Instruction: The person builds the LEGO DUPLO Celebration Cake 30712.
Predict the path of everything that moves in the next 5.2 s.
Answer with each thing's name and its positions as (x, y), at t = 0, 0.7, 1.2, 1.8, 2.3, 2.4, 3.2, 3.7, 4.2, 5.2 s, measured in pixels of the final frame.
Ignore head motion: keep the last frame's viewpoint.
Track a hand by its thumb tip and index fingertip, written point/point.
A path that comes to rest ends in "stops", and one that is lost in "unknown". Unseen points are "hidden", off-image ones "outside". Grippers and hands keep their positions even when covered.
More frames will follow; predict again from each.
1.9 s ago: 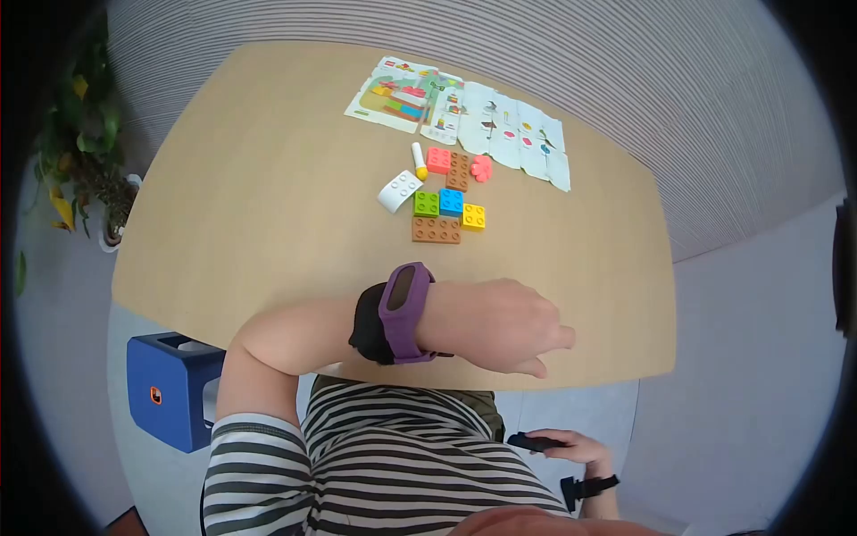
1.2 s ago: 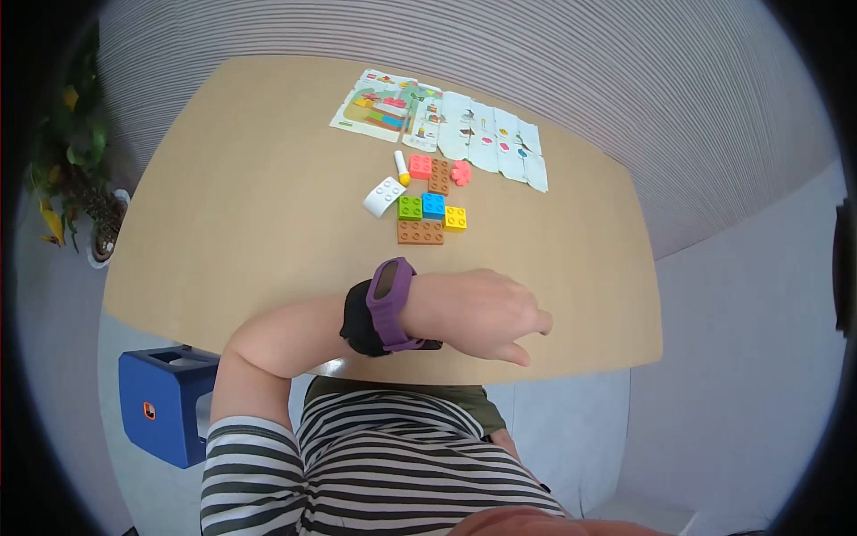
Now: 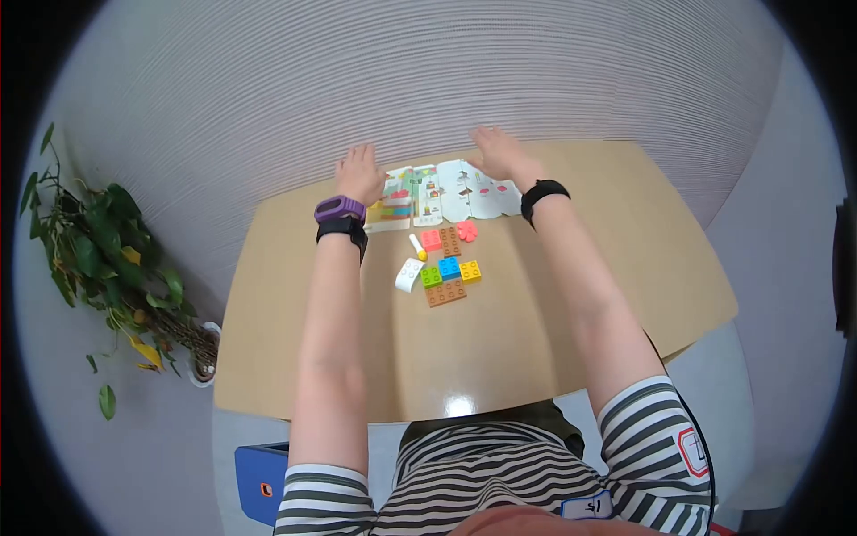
left hand: (378, 169)/(368, 144) (373, 174)/(352, 152) unknown

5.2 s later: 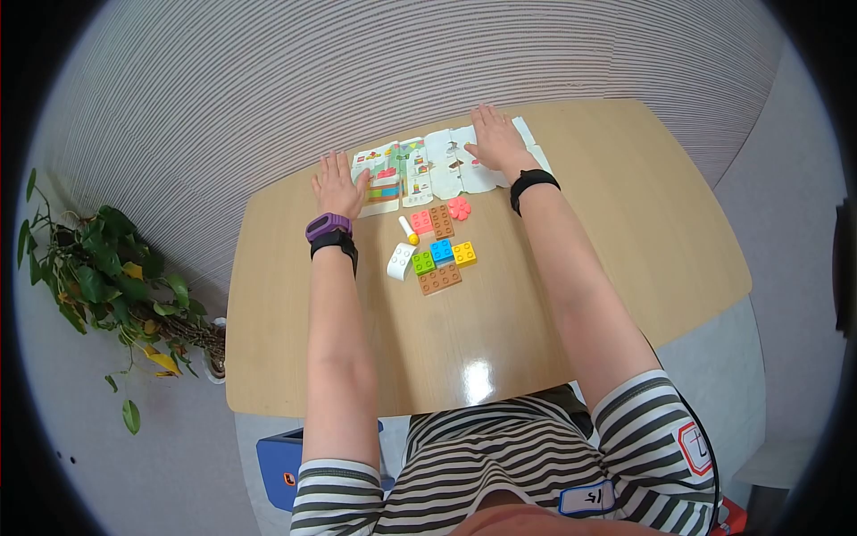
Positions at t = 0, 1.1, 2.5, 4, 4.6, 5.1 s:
brown 2x4 plate: (439, 279) (439, 279) (439, 279) (439, 279) (451, 281) (449, 295)

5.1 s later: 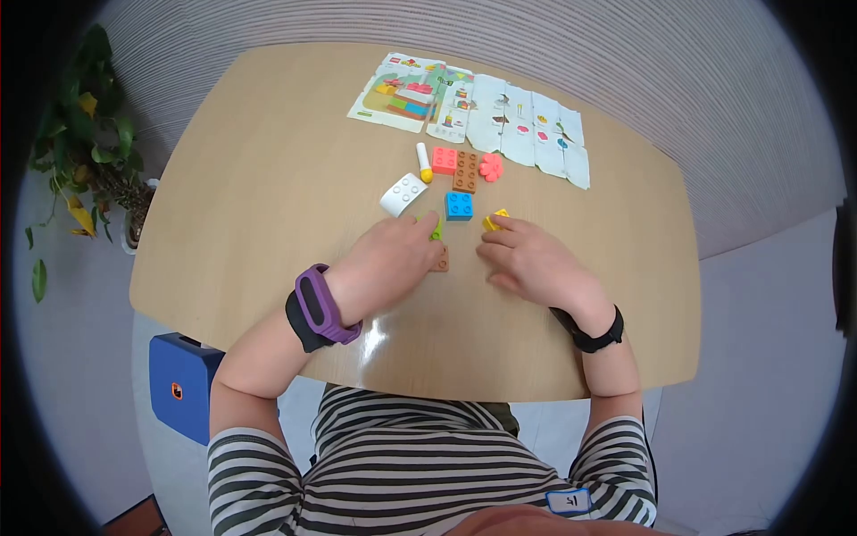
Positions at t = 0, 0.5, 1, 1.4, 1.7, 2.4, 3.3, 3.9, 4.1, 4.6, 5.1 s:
blue 2x2 brick: (459, 205) (459, 205) (457, 204) (453, 203) (456, 203) (480, 195) (461, 234) stops
lime green 2x2 brick: (435, 229) (443, 226) (444, 227) (453, 207) stops
brown 2x4 plate: (437, 259) (445, 259) (443, 260) (444, 254) (441, 253) (447, 245) (444, 245) (439, 243) (438, 243) (440, 243) (445, 247)
left hand: (421, 263)/(422, 257) (423, 259)/(428, 248) (418, 254)/(426, 244) (417, 253)/(421, 241) (413, 251)/(417, 238) (418, 246)/(418, 233) (433, 245)/(432, 231) stops
right hand: (497, 280)/(483, 253) (480, 290)/(460, 262) (487, 238)/(474, 217) (466, 217)/(468, 203) (469, 210)/(470, 200) (486, 212)/(487, 195) (472, 247)/(469, 233) (471, 248)/(462, 229) (471, 251)/(460, 231) (476, 247)/(469, 227) (484, 243)/(479, 225)

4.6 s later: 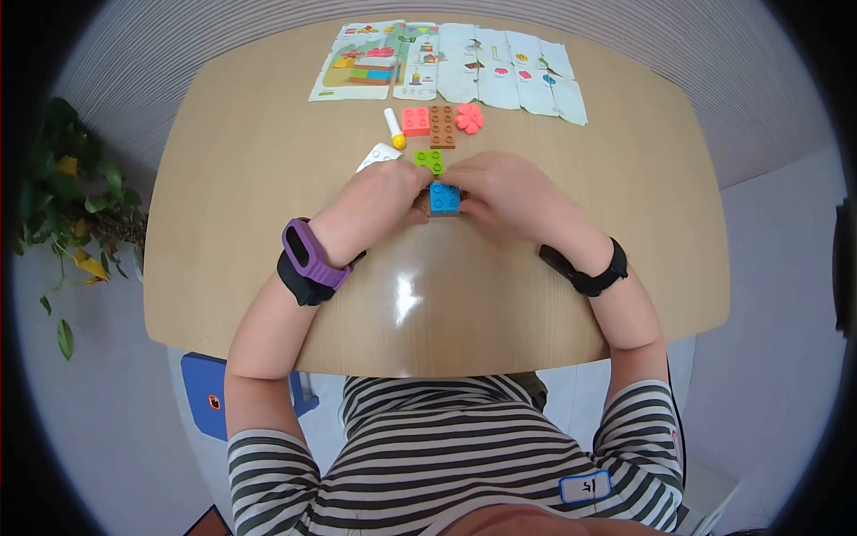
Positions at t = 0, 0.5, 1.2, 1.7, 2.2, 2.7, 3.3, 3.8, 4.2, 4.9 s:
coral red 2x2 brick: (415, 121) (415, 121) (415, 121) (415, 121) (415, 121) (415, 121) (423, 119) (460, 182) (459, 195) (450, 193)
right hand: (465, 205)/(453, 184) (471, 200)/(462, 181) (466, 211)/(453, 191) (461, 211)/(459, 194) (462, 210)/(455, 192) (481, 148)/(466, 126) (430, 132)/(415, 114) (471, 198)/(452, 168) (469, 209)/(449, 182) (457, 204)/(445, 183)

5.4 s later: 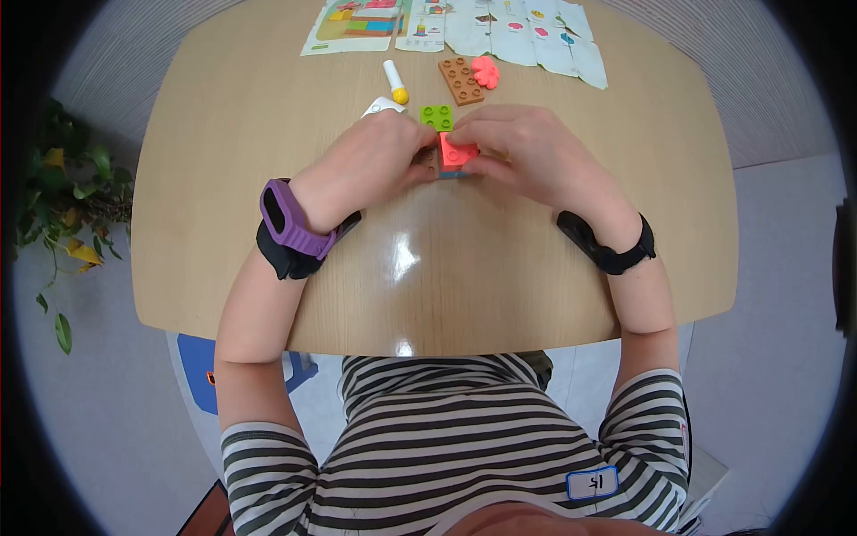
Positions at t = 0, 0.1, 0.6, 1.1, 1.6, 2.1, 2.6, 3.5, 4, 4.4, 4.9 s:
lime green 2x2 brick: (437, 118) (437, 118) (437, 118) (437, 118) (443, 104) (469, 98) (483, 105) (461, 135) (465, 137) (464, 134) (461, 142)
left hand: (426, 172)/(431, 148) (424, 170)/(432, 146) (424, 171)/(424, 151) (421, 177)/(421, 157) (419, 173)/(411, 164) (419, 180)/(415, 161) stops
right hand: (469, 163)/(463, 143) (467, 163)/(464, 145) (470, 164)/(462, 147) (482, 121)/(462, 98) (464, 110)/(443, 87) (487, 111)/(449, 90) (494, 121)/(467, 91) (482, 148)/(446, 114) (482, 151)/(467, 121) (481, 145)/(464, 116) (477, 152)/(452, 123)

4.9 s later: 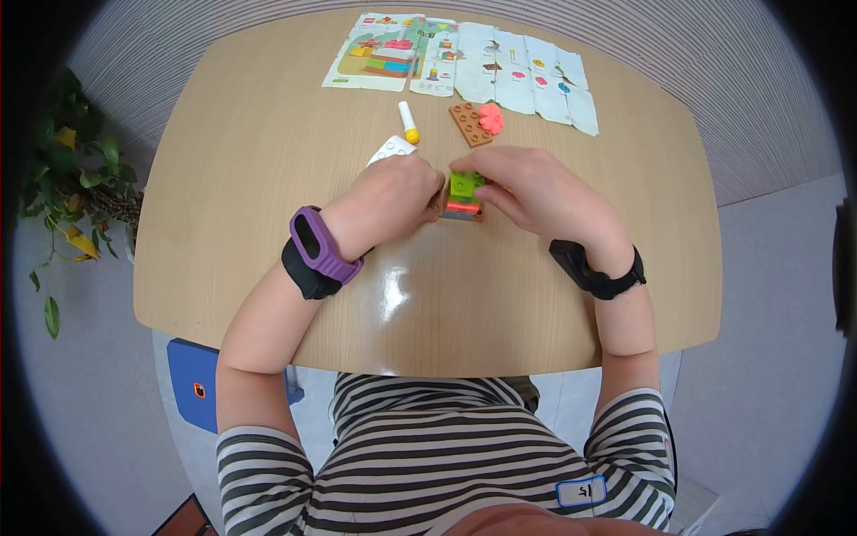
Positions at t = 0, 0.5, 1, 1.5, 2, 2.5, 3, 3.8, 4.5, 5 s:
yellow 2x2 brick: (503, 186) (503, 186) (503, 186) (503, 186) (503, 186) (503, 186) (503, 186) (503, 186) (503, 186) (507, 168)
right hand: (479, 194)/(460, 168) (478, 197)/(461, 175) (479, 199)/(462, 176) (480, 199)/(462, 175) (480, 198)/(460, 175) (481, 198)/(460, 174) (483, 199)/(459, 175) (480, 205)/(464, 179) (522, 176)/(506, 152) (524, 184)/(500, 156)

